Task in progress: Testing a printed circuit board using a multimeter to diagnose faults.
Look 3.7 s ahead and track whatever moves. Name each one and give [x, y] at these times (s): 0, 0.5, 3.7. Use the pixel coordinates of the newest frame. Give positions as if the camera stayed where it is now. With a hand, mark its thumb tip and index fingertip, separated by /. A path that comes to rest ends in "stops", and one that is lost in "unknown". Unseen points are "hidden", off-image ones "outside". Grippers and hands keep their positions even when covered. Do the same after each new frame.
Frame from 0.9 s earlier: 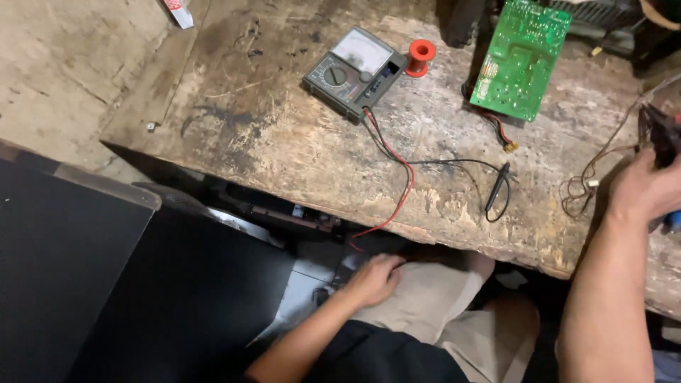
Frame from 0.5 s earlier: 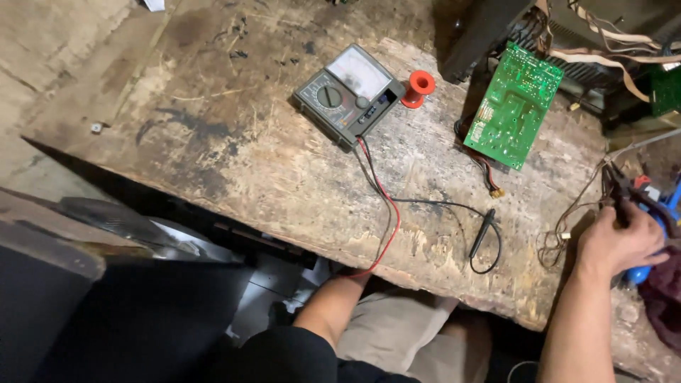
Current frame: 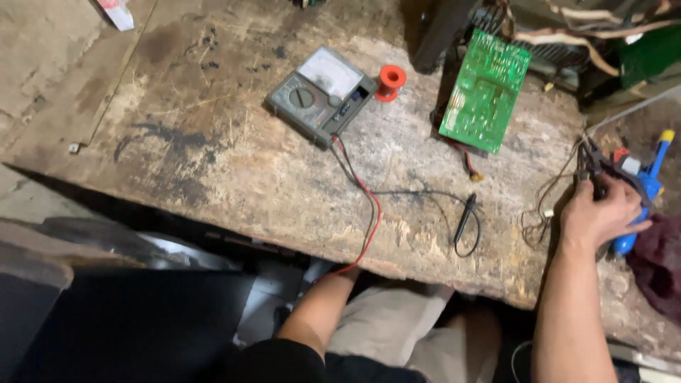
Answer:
left hand: [393, 249]/[387, 245] [367, 288]/[361, 286] [341, 315]/[340, 311]
right hand: [587, 184]/[598, 177] [584, 187]/[591, 181] [577, 197]/[595, 171]

